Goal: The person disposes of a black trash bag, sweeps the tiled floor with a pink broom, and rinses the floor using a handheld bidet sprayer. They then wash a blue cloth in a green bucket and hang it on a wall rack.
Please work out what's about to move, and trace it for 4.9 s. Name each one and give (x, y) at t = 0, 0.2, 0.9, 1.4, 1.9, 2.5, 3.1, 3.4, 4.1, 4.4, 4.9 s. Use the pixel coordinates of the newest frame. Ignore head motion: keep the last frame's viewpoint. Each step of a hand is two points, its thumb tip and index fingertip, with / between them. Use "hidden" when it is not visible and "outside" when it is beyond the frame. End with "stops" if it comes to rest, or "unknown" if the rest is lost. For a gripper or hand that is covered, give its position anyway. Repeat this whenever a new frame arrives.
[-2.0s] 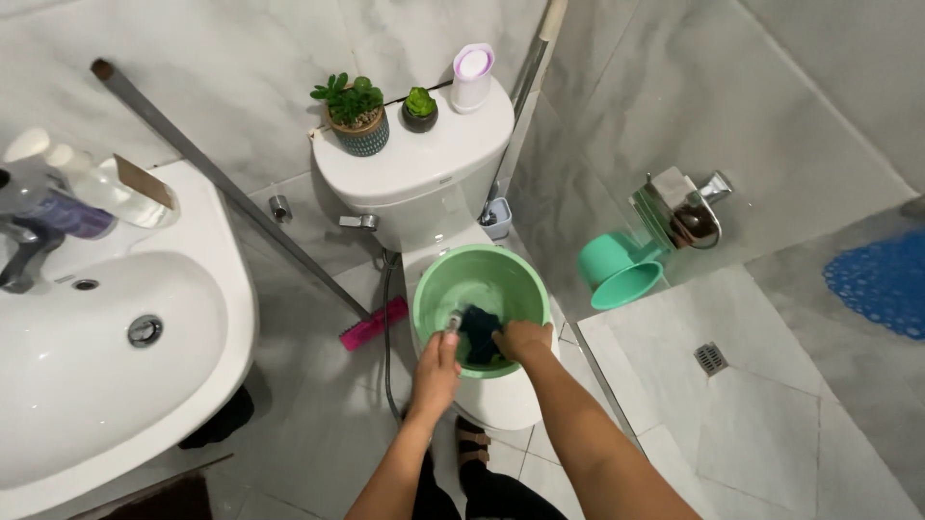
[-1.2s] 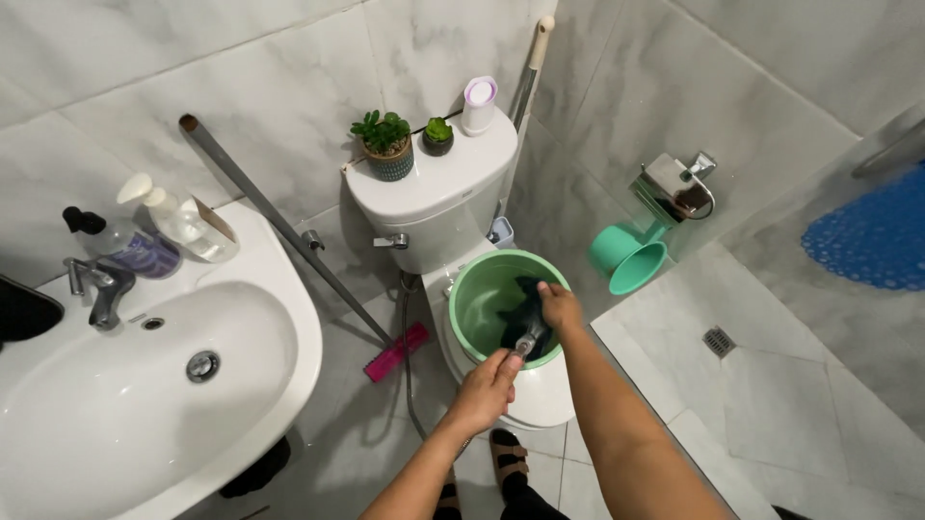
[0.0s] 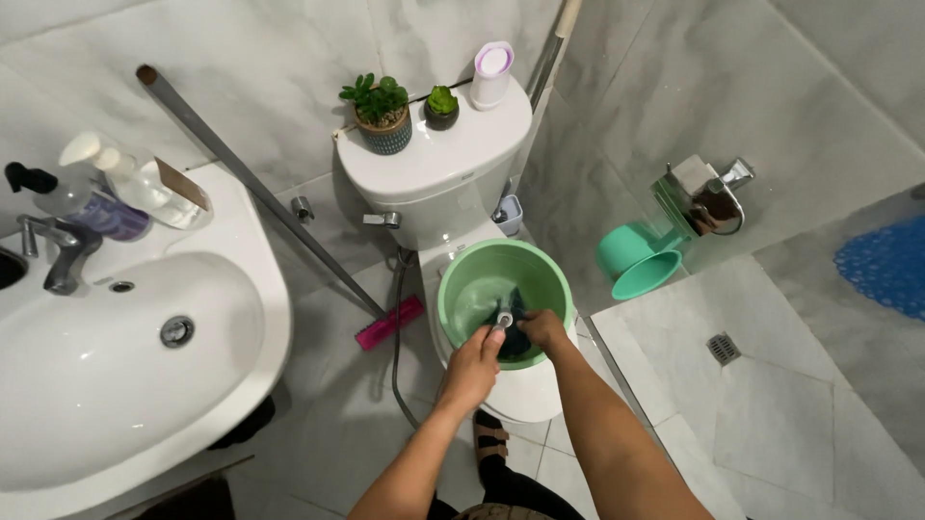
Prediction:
dark blue cloth: (513, 326) (516, 323) (494, 315) (501, 315) (482, 306) (448, 278) (484, 305) (495, 303) (509, 271) (531, 296) (509, 296)
chrome bidet sprayer: (502, 322) (501, 323) (466, 320) (300, 221) (294, 221) (355, 254) (520, 240) (500, 241) (490, 234) stops
left hand: (496, 333)/(501, 336) (499, 331)/(502, 335) (487, 317)/(461, 319) (325, 218)/(313, 208) (307, 202)/(292, 198) (353, 221)/(346, 218) (517, 239)/(512, 227) (504, 231)/(501, 230) (499, 337)/(501, 277) (501, 304)/(513, 287) (488, 289)/(505, 271)
right hand: (518, 325)/(522, 320) (524, 316)/(528, 313) (489, 293)/(493, 291) (502, 301)/(506, 298) (483, 304)/(485, 305) (447, 268)/(447, 274) (496, 307)/(496, 315) (522, 327)/(515, 334) (525, 283)/(517, 287) (556, 292)/(558, 307) (534, 293)/(525, 305)

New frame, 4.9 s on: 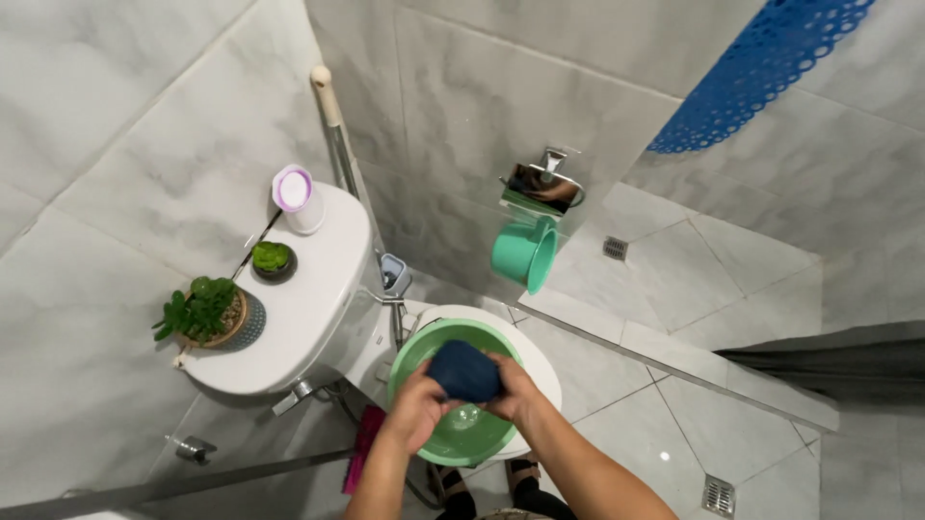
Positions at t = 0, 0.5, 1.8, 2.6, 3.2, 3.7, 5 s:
dark blue cloth: (464, 371) (467, 366) (459, 402) (597, 350) (850, 303) (802, 268) (788, 143)
left hand: (447, 389)/(447, 358) (436, 330)/(448, 323) (490, 377)/(507, 388) (587, 323)/(587, 318) (817, 316)/(810, 294) (835, 234)/(810, 211) (693, 107)/(673, 104)
right hand: (479, 347)/(478, 362) (487, 319)/(467, 338) (423, 445)/(433, 460) (619, 345)/(641, 307) (854, 282)/(851, 267) (881, 267)/(885, 251) outside

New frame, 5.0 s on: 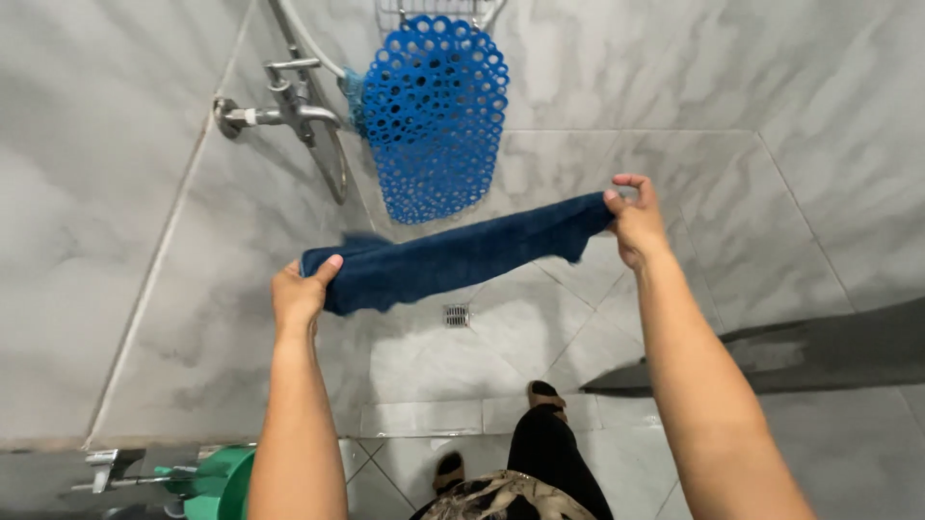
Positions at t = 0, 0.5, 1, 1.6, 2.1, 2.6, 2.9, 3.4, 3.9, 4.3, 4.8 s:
dark blue cloth: (455, 259) (413, 272) (342, 160) outside (258, 131) (293, 171) stops
light green bucket: outside outside outside outside outside outside outside outside outside outside (416, 505)
left hand: (340, 259)/(324, 259) (292, 319)/(293, 313) (219, 293)/(214, 290) (182, 204)/(148, 198) (196, 256)/(204, 269) (342, 263)/(328, 263) (333, 391)/(309, 404) outside outside outside (415, 454)/(406, 451)
right hand: (607, 191)/(618, 178) (531, 180)/(522, 174) outside/(449, 3) outside outside (344, 169)/(335, 160) (371, 246)/(375, 247) (379, 461)/(367, 466) (388, 479)/(378, 484) (418, 460)/(410, 465) (477, 356)/(474, 362)

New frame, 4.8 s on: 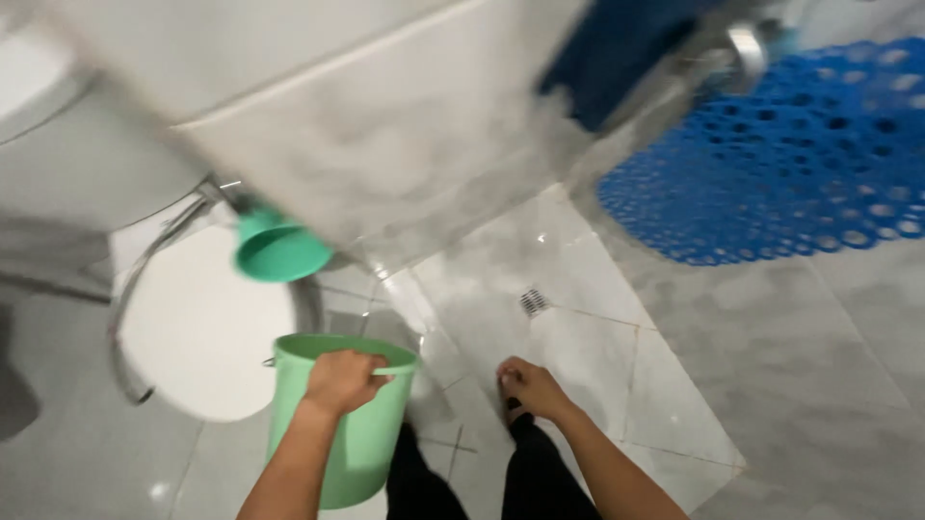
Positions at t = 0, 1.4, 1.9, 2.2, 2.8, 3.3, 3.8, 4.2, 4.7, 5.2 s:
light green bucket: (341, 412) (523, 304) (546, 305) (525, 280) (526, 265) stops
left hand: (384, 378)/(382, 365) (507, 323)/(500, 321) (545, 341)/(533, 333) (531, 316)/(519, 311) (522, 291)/(502, 273) (441, 342)/(445, 334) (211, 487)/(222, 472) (161, 464)/(153, 450) (86, 361)/(97, 362) (156, 292)/(144, 285)
right hand: (509, 380)/(501, 378) (610, 470)/(604, 469) (565, 350)/(565, 321) (557, 334)/(560, 307) (568, 334)/(564, 317) (487, 337)/(482, 332) (311, 407)/(301, 404) (211, 374)/(214, 372) (129, 287)/(136, 289) (130, 284)/(132, 291)

